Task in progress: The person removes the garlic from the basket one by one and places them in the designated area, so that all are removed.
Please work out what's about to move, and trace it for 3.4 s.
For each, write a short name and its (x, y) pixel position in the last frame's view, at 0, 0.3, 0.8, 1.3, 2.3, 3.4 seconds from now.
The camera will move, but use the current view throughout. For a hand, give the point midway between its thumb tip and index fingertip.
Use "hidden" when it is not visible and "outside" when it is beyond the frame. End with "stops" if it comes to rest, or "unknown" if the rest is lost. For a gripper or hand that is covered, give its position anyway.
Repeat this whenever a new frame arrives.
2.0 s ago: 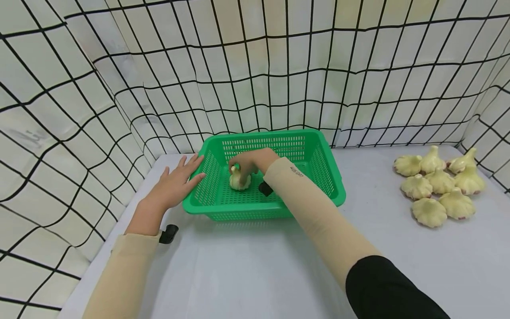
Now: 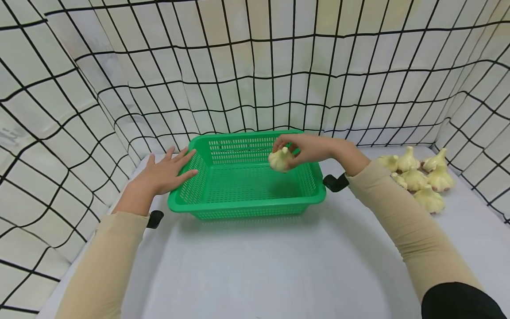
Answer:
pale yellow garlic bulb: (280, 160) (297, 161) (334, 165) (374, 166) (441, 175) (466, 198)
right hand: (269, 161) (286, 162) (324, 165) (361, 165) (426, 175) (453, 192)

